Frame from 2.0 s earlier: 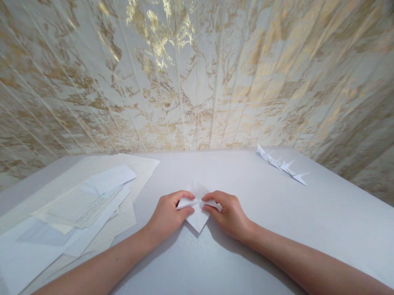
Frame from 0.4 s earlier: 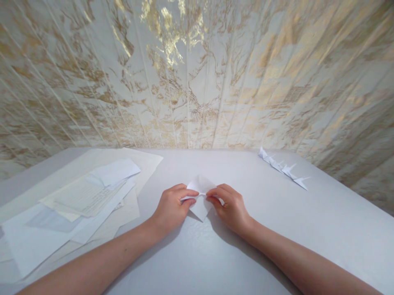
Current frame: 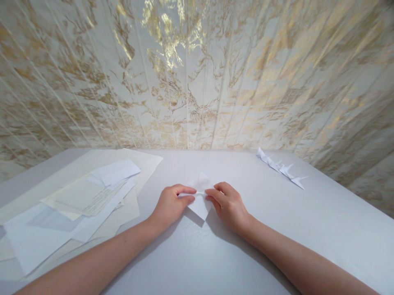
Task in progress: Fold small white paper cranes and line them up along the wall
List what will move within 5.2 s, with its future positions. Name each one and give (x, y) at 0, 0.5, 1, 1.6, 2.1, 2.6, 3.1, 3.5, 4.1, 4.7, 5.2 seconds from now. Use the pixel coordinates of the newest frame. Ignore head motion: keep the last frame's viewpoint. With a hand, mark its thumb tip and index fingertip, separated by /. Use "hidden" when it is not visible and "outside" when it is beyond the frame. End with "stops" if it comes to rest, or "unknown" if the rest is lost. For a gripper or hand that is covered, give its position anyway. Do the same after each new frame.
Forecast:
white origami paper: (201, 196) (201, 196) (203, 200) (200, 202) (201, 201) (202, 199) (202, 205) (203, 205) (205, 202) (206, 209) (201, 196)
left hand: (193, 197)/(196, 193) (194, 196)/(196, 189) (194, 197)/(197, 197) (195, 198)/(197, 201) (196, 197)/(199, 202) (199, 206)/(206, 189) (199, 209)/(204, 202) (201, 201)/(201, 200) (199, 193)/(202, 198) (201, 197)/(208, 203) (199, 187)/(196, 191)
right hand: (210, 194)/(205, 193) (209, 193)/(208, 197) (210, 199)/(208, 200) (206, 199)/(207, 204) (205, 197)/(205, 202) (201, 206)/(202, 210) (209, 204)/(203, 203) (210, 199)/(209, 196) (217, 187)/(216, 182) (208, 194)/(207, 187) (206, 217)/(211, 182)

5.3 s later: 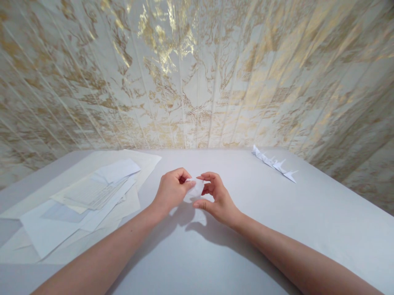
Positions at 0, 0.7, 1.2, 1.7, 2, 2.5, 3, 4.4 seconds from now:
white origami paper: (195, 188) (197, 191) (201, 183) (204, 181) (204, 180) (204, 180) (201, 179) (198, 188)
left hand: (194, 181)/(190, 184) (193, 187)/(192, 188) (205, 189)/(201, 184) (199, 187)/(192, 183) (199, 185)/(194, 184) (198, 182)/(199, 186) (199, 183)/(199, 185) (200, 190)/(202, 189)
right hand: (193, 205)/(203, 178) (194, 198)/(201, 192) (198, 189)/(203, 187) (202, 186)/(205, 186) (202, 188)/(207, 181) (202, 185)/(203, 181) (203, 184)/(203, 185) (202, 189)/(202, 193)

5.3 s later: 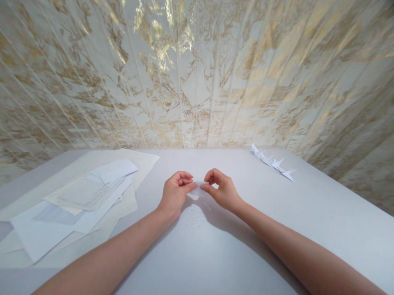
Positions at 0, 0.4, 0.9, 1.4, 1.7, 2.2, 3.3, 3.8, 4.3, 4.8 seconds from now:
left hand: (198, 184)/(191, 178) (203, 192)/(201, 189) (201, 188)/(197, 177) (199, 190)/(193, 181) (201, 191)/(198, 189) (197, 184)/(196, 184) (200, 184)/(201, 183) (198, 180)/(197, 182) stops

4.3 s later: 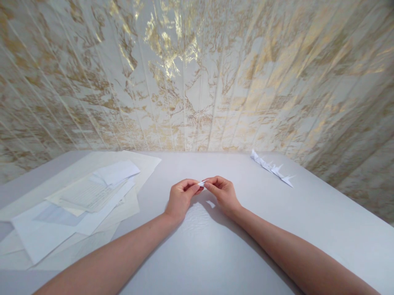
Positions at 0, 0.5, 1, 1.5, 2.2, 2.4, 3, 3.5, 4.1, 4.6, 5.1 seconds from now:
white origami paper: (201, 184) (201, 185) (200, 194) (203, 199) (203, 189) (197, 190) (198, 183) (196, 196) (193, 201) (193, 203) (195, 208)
left hand: (202, 185)/(201, 186) (201, 185)/(199, 187) (198, 185)/(196, 190) (203, 193)/(196, 199) (202, 190)/(197, 193) (197, 185)/(193, 188) (196, 184)/(193, 178) (194, 194)/(196, 179) (195, 198)/(196, 180) (191, 211)/(197, 200) (189, 209)/(192, 215)
right hand: (205, 184)/(206, 186) (204, 186)/(206, 188) (203, 188)/(204, 185) (200, 190)/(205, 192) (206, 185)/(210, 187) (201, 193)/(204, 185) (206, 190)/(205, 186) (205, 192)/(203, 185) (201, 203)/(198, 202) (200, 205)/(197, 203) (202, 214)/(198, 208)

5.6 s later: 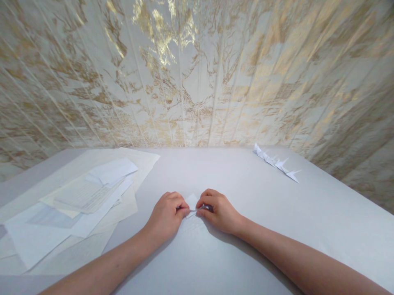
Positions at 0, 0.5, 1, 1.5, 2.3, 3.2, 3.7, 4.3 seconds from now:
left hand: (186, 208)/(188, 215) (185, 204)/(186, 211) (185, 205)/(183, 211) (185, 201)/(183, 210) (182, 206)/(183, 206) (179, 202)/(182, 208) (183, 207)/(182, 209) (181, 207)/(186, 200)
right hand: (198, 212)/(196, 212) (198, 206)/(196, 211) (198, 205)/(198, 210) (199, 205)/(198, 210) (204, 205)/(196, 207) (202, 208)/(190, 211) (205, 211)/(192, 213) (208, 205)/(195, 209)

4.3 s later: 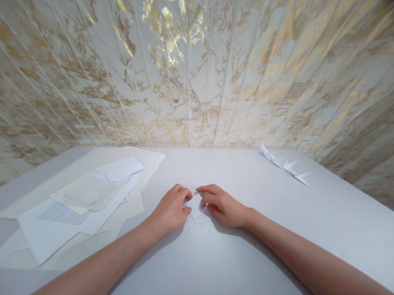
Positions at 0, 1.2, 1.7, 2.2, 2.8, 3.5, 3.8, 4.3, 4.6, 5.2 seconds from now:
white origami paper: (196, 206) (196, 222) (195, 221) (196, 219) (196, 220) (197, 219) (197, 219) (196, 219) (194, 214) (196, 206)
left hand: (187, 207)/(191, 200) (190, 219)/(194, 211) (187, 222)/(191, 223) (193, 222)/(189, 229) (193, 221)/(191, 223) (191, 221)/(190, 225) (191, 221)/(190, 224) (188, 225)/(190, 220) (190, 226)/(190, 205) (187, 208)/(188, 212)
right hand: (214, 206)/(202, 210) (206, 214)/(202, 221) (202, 217)/(200, 223) (201, 215)/(201, 220) (202, 214)/(201, 218) (204, 213)/(202, 218) (200, 216)/(201, 217) (201, 215)/(202, 214) (202, 218)/(196, 209) (205, 214)/(200, 205)

